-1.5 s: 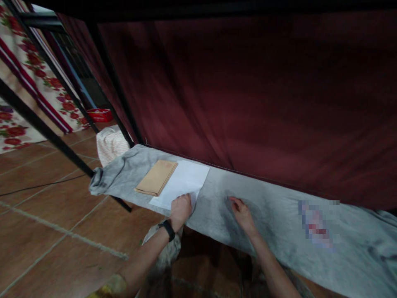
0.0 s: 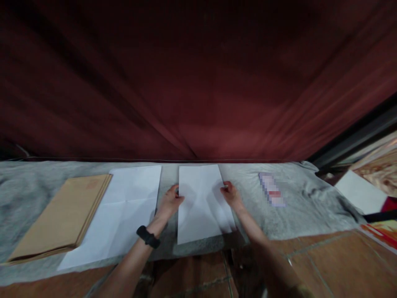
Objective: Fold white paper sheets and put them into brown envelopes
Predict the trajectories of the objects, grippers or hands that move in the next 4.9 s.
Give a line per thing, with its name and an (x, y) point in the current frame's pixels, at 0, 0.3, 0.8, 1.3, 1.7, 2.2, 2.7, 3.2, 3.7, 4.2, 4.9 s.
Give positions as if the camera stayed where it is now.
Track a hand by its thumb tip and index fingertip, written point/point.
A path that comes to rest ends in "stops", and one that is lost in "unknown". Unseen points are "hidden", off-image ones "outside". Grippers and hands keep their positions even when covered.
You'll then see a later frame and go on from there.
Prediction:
creased white paper sheet: (203, 199) (201, 199) (201, 199) (201, 199) (201, 199) (201, 199) (201, 199) (202, 195) (207, 183) (210, 195) (198, 181)
left hand: (180, 199)/(181, 188) (191, 193)/(192, 183) (196, 199)/(192, 186) (195, 199)/(191, 185) (208, 213)/(207, 197) (194, 209)/(192, 193) (205, 248)/(208, 223) (193, 232)/(203, 221) (195, 196)/(193, 187) (201, 233)/(223, 214) (181, 154)/(177, 154)
right hand: (223, 190)/(221, 186) (212, 192)/(209, 181) (204, 196)/(206, 183) (211, 195)/(215, 182) (209, 195)/(209, 183) (218, 196)/(218, 185) (224, 203)/(221, 192) (232, 206)/(221, 197) (230, 196)/(226, 192) (242, 181)/(234, 177) (230, 198)/(227, 199)

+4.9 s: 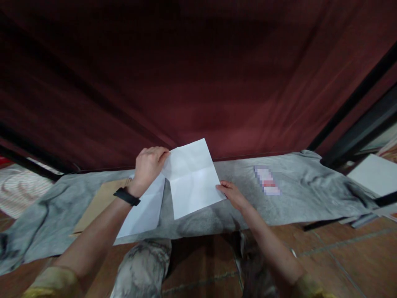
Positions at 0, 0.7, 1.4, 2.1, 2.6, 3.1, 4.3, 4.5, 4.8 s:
creased white paper sheet: (192, 175) (195, 181) (205, 169) (202, 200) (203, 202) (204, 198) (204, 190) stops
left hand: (168, 153)/(168, 154) (175, 161)/(175, 161) (183, 155)/(183, 156) (177, 237)/(189, 233) (179, 236)/(195, 221) (178, 222)/(183, 209) (183, 197)/(182, 203) stops
right hand: (216, 186)/(216, 189) (216, 192)/(216, 194) (226, 184)/(225, 183) (227, 198)/(215, 187) (224, 215)/(209, 207) (224, 207)/(214, 205) (223, 195)/(224, 198) stops

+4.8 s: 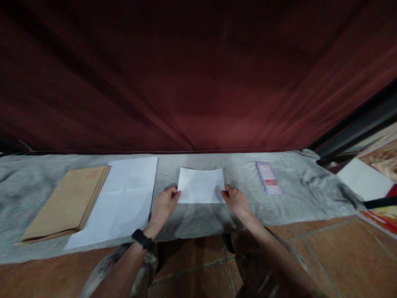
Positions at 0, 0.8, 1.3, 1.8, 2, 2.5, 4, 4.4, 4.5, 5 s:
left hand: (179, 193)/(177, 199) (180, 192)/(178, 198) (180, 192)/(179, 198) (180, 192)/(179, 197) (179, 191)/(179, 191) (200, 198)/(201, 186) (187, 189)/(188, 179) (196, 201)/(195, 185) (197, 203)/(196, 187) (196, 205)/(195, 189)
right hand: (224, 192)/(225, 194) (225, 193)/(227, 192) (202, 197)/(201, 184) (202, 197)/(202, 185) (202, 197)/(202, 185) (205, 197)/(204, 184) (217, 174)/(217, 176) (211, 187)/(212, 187) (210, 191)/(210, 191) (195, 182)/(190, 176)

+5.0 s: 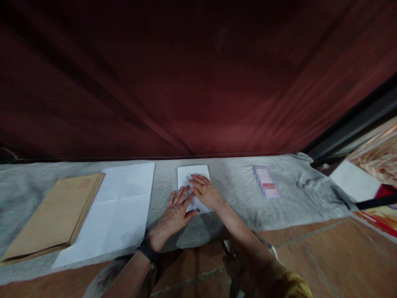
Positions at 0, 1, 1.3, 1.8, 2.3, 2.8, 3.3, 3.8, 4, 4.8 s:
left hand: (195, 212)/(194, 195) (188, 216)/(191, 201) (187, 215)/(192, 203) (185, 215)/(194, 203) (190, 195)/(190, 183) (178, 198)/(187, 189) (173, 202)/(187, 192) (175, 209)/(189, 200) (182, 221)/(192, 206) (183, 211)/(193, 205)
right hand: (194, 188)/(189, 182) (206, 185)/(206, 175) (195, 203)/(191, 192) (194, 216)/(191, 199) (198, 193)/(196, 183) (192, 221)/(191, 201) (204, 215)/(193, 207) (201, 217)/(194, 206) (201, 216)/(193, 206) (205, 209)/(196, 203)

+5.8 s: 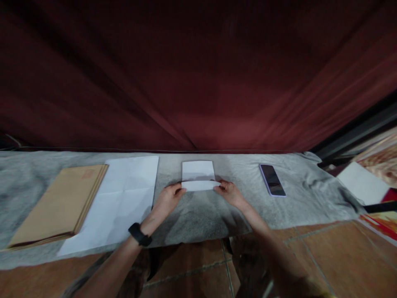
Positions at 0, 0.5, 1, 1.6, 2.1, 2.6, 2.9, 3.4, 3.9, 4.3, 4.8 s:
creased white paper sheet: (198, 178) (199, 178) (199, 177) (199, 180) (200, 188) (200, 187) (201, 189) (192, 182) (192, 186) (193, 188) (195, 189)
left hand: (184, 190)/(184, 195) (184, 192)/(186, 192) (185, 188)/(182, 195) (184, 197)/(188, 197) (180, 193)/(190, 186) (187, 178)/(186, 170) (184, 181)/(180, 180) (181, 198)/(174, 200) (187, 203)/(182, 206) (191, 198)/(193, 193) (192, 187)/(188, 176)
right hand: (215, 189)/(214, 193) (215, 189)/(213, 191) (215, 188)/(212, 190) (219, 193)/(213, 194) (196, 201)/(191, 189) (196, 200)/(193, 187) (214, 183)/(212, 173) (204, 191)/(201, 184) (191, 191)/(189, 180) (190, 197)/(189, 184) (203, 192)/(205, 180)

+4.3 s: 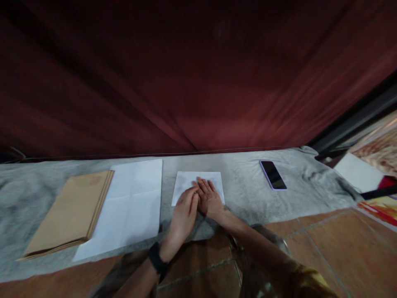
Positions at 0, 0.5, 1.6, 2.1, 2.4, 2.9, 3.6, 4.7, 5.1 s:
left hand: (198, 196)/(199, 192) (198, 187)/(192, 176) (191, 189)/(180, 179) (198, 192)/(193, 179) (203, 190)/(199, 178) (197, 192)/(201, 180) (199, 192)/(196, 178) (196, 192)/(194, 179) (192, 189)/(186, 177)
right hand: (196, 197)/(194, 184) (208, 191)/(209, 179) (221, 180)/(219, 179) (223, 178)/(220, 178) (223, 179)/(221, 177) (198, 186)/(197, 176) (209, 186)/(213, 175) (203, 187)/(206, 175) (209, 187)/(213, 175)

